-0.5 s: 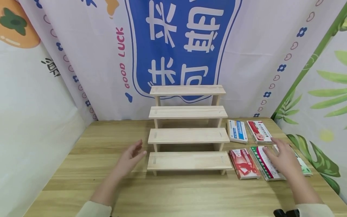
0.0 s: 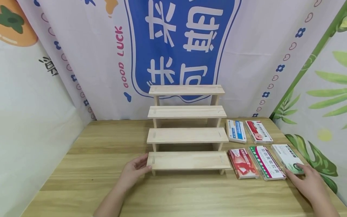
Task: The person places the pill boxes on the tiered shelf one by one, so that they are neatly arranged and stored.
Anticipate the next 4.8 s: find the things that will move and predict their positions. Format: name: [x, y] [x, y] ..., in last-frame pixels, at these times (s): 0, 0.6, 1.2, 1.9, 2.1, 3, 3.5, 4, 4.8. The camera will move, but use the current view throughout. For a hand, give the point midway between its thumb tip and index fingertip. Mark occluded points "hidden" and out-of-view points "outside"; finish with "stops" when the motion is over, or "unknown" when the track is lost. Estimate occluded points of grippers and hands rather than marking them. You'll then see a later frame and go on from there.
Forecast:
white pill box with green corner: [289, 159] [288, 153] [251, 103] [200, 90] [190, 90] [176, 87] stops
right hand: [287, 164] [289, 158] [255, 110] [203, 95] [193, 94] [184, 89] [185, 87] [208, 98] [247, 137]

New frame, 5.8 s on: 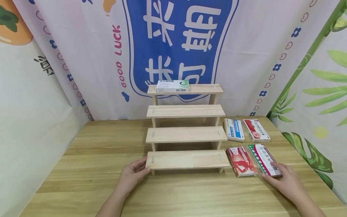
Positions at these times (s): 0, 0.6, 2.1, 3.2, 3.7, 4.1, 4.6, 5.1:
white pill box with magenta and green stripes: [265, 160] [267, 157] [221, 93] [206, 86] stops
right hand: [262, 167] [267, 164] [224, 99] [215, 87] [213, 84] [224, 92] [236, 127] [238, 154]

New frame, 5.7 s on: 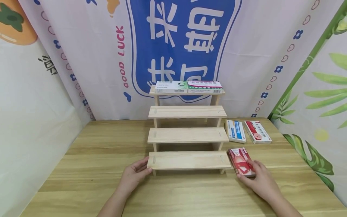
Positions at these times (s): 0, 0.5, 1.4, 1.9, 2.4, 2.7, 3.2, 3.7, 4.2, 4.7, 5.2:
red pill box: [242, 162] [244, 159] [250, 132] [217, 116] [187, 111] [177, 110] [171, 111] stops
right hand: [238, 167] [244, 167] [252, 139] [222, 120] [191, 114] [181, 112] [176, 113] [175, 111] [188, 109] [231, 116] [251, 127]

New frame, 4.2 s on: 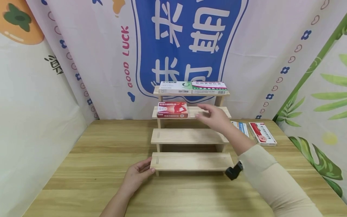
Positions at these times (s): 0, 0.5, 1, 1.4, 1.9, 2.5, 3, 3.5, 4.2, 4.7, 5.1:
white pill box with red band: [262, 133] [262, 133] [262, 133] [261, 133] [262, 134] [268, 125] [255, 114] [226, 115] [211, 113] [206, 110] [205, 110]
right hand: [192, 110] [235, 117] [255, 129] [260, 138] [261, 141] [271, 132] [262, 122] [234, 121] [221, 115] [216, 112] [220, 110]

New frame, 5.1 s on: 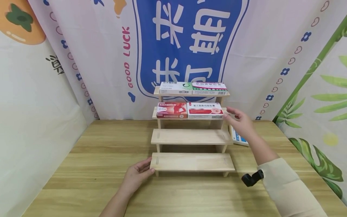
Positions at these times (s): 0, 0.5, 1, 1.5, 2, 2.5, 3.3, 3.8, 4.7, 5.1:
blue and white pill box: [239, 135] [239, 135] [239, 133] [240, 133] [240, 133] [247, 134] [251, 114] [217, 116] [177, 141] [176, 138]
right hand: [220, 111] [236, 123] [236, 136] [237, 140] [237, 141] [245, 140] [257, 124] [228, 126] [186, 143] [185, 141]

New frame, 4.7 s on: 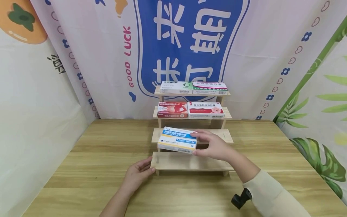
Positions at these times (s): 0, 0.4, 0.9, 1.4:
right hand: [186, 142] [185, 140] [186, 137] [193, 135]

